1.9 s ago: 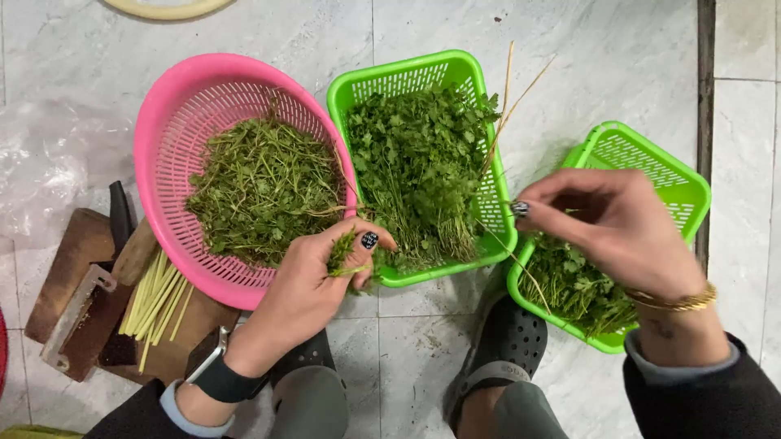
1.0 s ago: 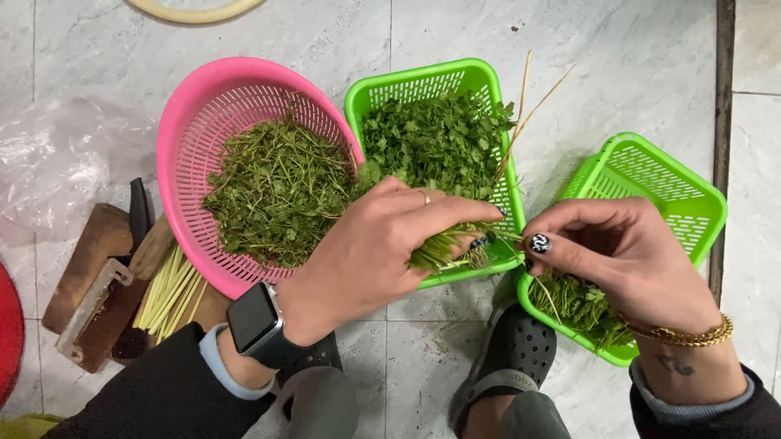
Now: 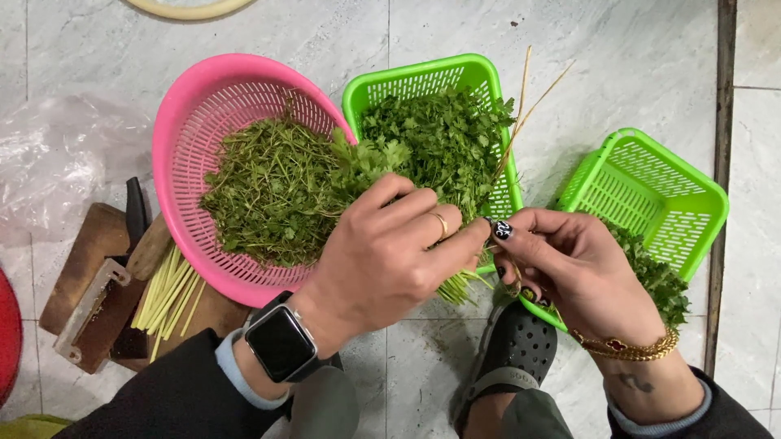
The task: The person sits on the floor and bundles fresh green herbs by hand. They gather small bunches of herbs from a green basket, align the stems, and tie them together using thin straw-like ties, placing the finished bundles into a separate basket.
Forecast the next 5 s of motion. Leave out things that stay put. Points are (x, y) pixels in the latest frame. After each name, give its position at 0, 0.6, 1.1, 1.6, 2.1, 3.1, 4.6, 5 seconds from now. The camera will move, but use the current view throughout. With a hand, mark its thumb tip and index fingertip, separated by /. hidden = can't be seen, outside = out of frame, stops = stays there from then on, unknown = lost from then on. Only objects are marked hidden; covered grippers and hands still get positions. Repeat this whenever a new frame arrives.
small bunch of trimmed cilantro: (409, 219) (368, 197) (373, 194) (420, 225) (380, 212) (320, 227) (350, 238) (294, 181)
cilantro sprig: (483, 244) (462, 192) (471, 194) (477, 210) hidden hidden hidden hidden
cilantro sprig: hidden hidden hidden hidden hidden hidden (423, 220) (458, 209)
left hand: (489, 231)/(481, 218) (401, 184)/(411, 177) (387, 194)/(401, 181) (453, 222)/(477, 202) (403, 197)/(412, 192) (331, 181)/(344, 189) (365, 201)/(380, 206) (282, 126)/(298, 129)
right hand: (504, 236)/(499, 247) (537, 215)/(531, 239) (552, 215)/(548, 248) (533, 218)/(538, 255) (536, 175)/(529, 192) (434, 232)/(435, 229) (420, 227)/(416, 230) (462, 250)/(459, 255)

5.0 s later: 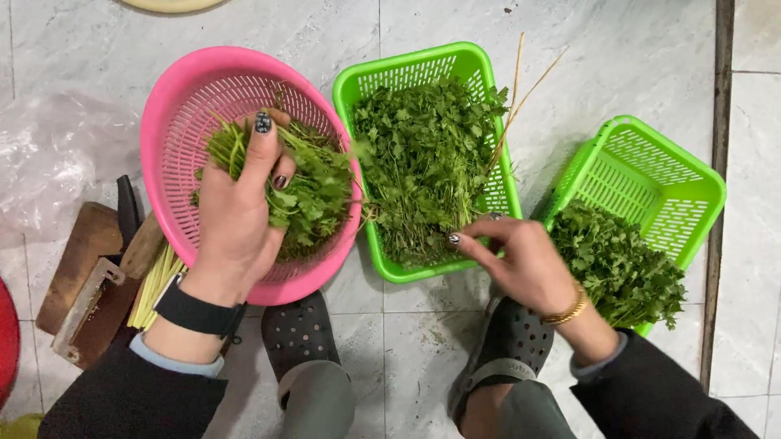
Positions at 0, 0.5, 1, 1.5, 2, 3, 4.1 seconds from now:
small bunch of trimmed cilantro: (283, 177) (358, 210) (413, 240) (399, 228) (392, 286) (399, 294) (395, 316)
cilantro sprig: (454, 201) (428, 224) (455, 238) (442, 232) hidden hidden hidden
large clump of rooted cilantro: hidden hidden hidden hidden hidden (439, 165) (532, 141)
left hand: (269, 120)/(286, 123) (350, 212)/(382, 186) (441, 258)/(459, 228) (436, 235)/(441, 232) (407, 283)/(423, 276) (412, 294)/(428, 280) (387, 313)/(405, 333)
right hand: (459, 243)/(455, 248) (492, 232)/(469, 231) (490, 242)/(484, 245) (470, 237)/(466, 241) (428, 128)/(402, 109) (452, 223)/(472, 221) (574, 229)/(562, 203)

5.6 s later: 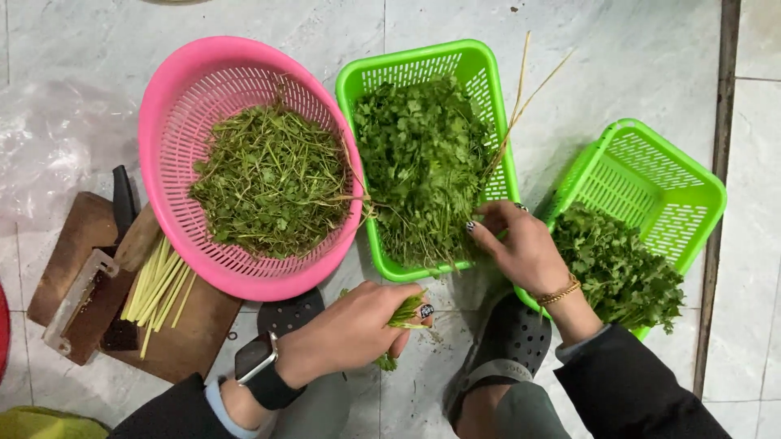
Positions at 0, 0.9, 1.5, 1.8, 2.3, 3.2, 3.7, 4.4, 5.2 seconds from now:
small bunch of trimmed cilantro: (400, 320) (401, 321) (387, 303) (381, 284) (384, 297) (393, 222) (373, 193) (392, 186) (359, 176)
long cilantro sprig: hidden hidden (474, 195) (485, 191) (490, 194) (508, 199) (515, 191) (517, 202) (540, 184)
left hand: (389, 328)/(404, 335) (389, 332)/(405, 335) (387, 316)/(407, 293) (378, 296)/(394, 268) (381, 304)/(410, 274) (420, 239)/(469, 221) (385, 196)/(418, 185) (422, 197)/(450, 191) (377, 186)/(381, 184)
right hand: (472, 229)/(477, 213) (476, 229)/(478, 215) (493, 223)/(498, 210) (514, 210)/(513, 200) (527, 230)/(521, 224) (545, 225)/(545, 241) (589, 221)/(585, 230) (571, 238)/(570, 237) (648, 222)/(644, 220)

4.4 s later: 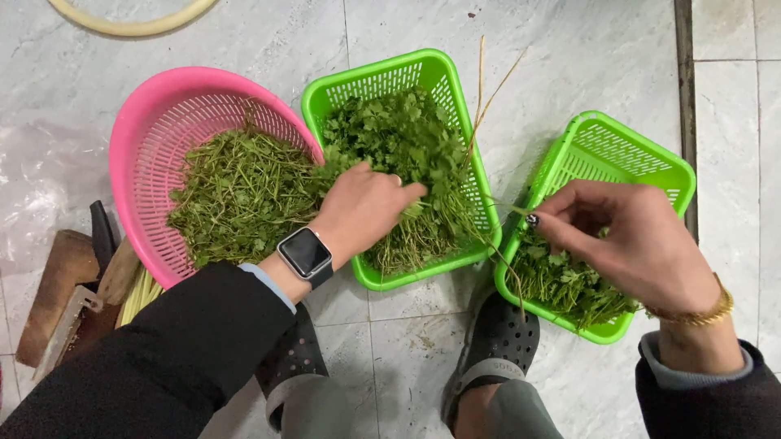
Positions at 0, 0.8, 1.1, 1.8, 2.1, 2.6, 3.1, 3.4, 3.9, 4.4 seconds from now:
small bunch of trimmed cilantro: (366, 195) (334, 188) (339, 186) (365, 204) (364, 193) (370, 183) (349, 189) (351, 194) (370, 180) (397, 215)
long cilantro sprig: (482, 200) (507, 180) (505, 172) (502, 183) (510, 182) (489, 190) (513, 183) (556, 186) (522, 189) (478, 201)
left hand: (397, 203)/(423, 194) (353, 196)/(357, 194) (373, 209)/(369, 183) (398, 218)/(428, 196) (390, 206)/(418, 198) (399, 195)/(427, 183) (379, 193)/(393, 174) (363, 208)/(397, 188) (404, 182)/(413, 164) (438, 225)/(455, 199)
right hand: (536, 230)/(535, 229) (611, 208)/(608, 206) (591, 203)/(594, 205) (593, 188)/(597, 194) (611, 173)/(615, 181) (564, 211)/(566, 215) (614, 196)/(614, 204) (663, 181)/(648, 198) (650, 191)/(633, 198) (573, 202)/(565, 212)

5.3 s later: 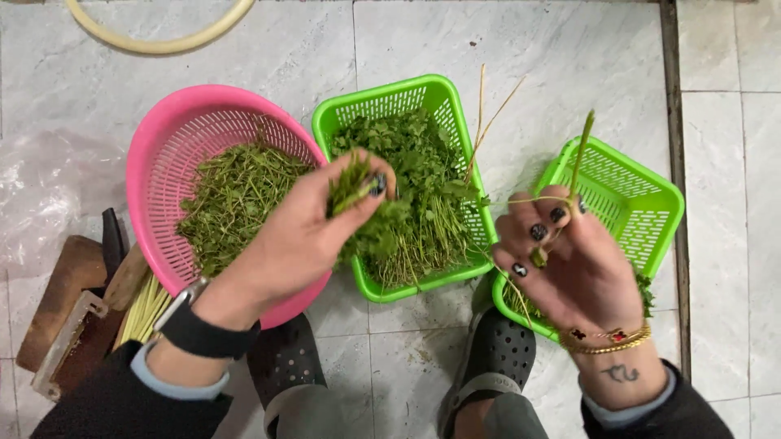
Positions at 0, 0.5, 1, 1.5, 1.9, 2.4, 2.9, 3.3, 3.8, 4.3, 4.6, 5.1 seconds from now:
small bunch of trimmed cilantro: (364, 205) (374, 287) (360, 312) (378, 318) (397, 289) (433, 286) (425, 273) (411, 291) (409, 324) (410, 342) (385, 292) (396, 275)
thin cilantro stalk: hidden hidden hidden hidden hidden hidden (507, 178) (483, 297) (450, 296) (431, 305) hidden hidden
left hand: (379, 205)/(394, 195) (399, 281)/(406, 269) (372, 315)/(410, 305) (417, 298)/(418, 304) (420, 240)/(415, 280) (476, 277)/(467, 286) (469, 274)/(452, 276) (445, 262)/(440, 266) (422, 243)/(432, 224) (447, 311)/(459, 317) (411, 250)/(407, 269) (433, 279)/(438, 259)
right hand: (566, 217)/(555, 230) (545, 210)/(546, 233) (510, 221)/(494, 237) (468, 221)/(464, 212) (545, 227)/(539, 217) (528, 218)/(526, 203) (544, 220)/(540, 209) (513, 285)/(499, 266) (445, 273)/(437, 248) (443, 293)/(435, 271) (482, 254)/(457, 249) (451, 259)/(438, 246)

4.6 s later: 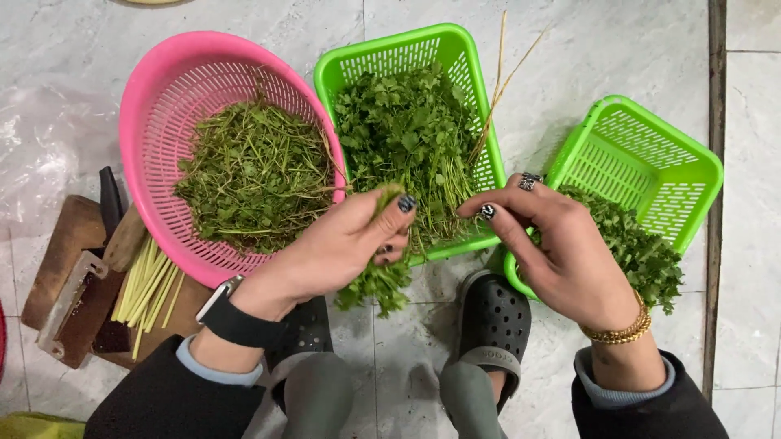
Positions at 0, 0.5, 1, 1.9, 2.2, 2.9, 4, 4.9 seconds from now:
small bunch of trimmed cilantro: (379, 256) (390, 235) (366, 291) (368, 243) (371, 225) (380, 212) (396, 216) (369, 241)
cilantro sprig: hidden hidden hidden (431, 219) (451, 231) (473, 223) (467, 240) hidden
left hand: (410, 211)/(404, 233) (431, 241)/(438, 220) (393, 270)/(401, 260) (392, 249)/(395, 243) (399, 236)/(434, 208) (401, 201)/(407, 202) (426, 255)/(459, 221) (398, 205)/(407, 199)
right hand: (488, 215)/(460, 209) (451, 218)/(437, 204) (293, 195)/(292, 99) (439, 248)/(435, 239) (456, 266)/(451, 262) (490, 266)/(480, 254) (493, 268)/(481, 267) (434, 230)/(439, 222)

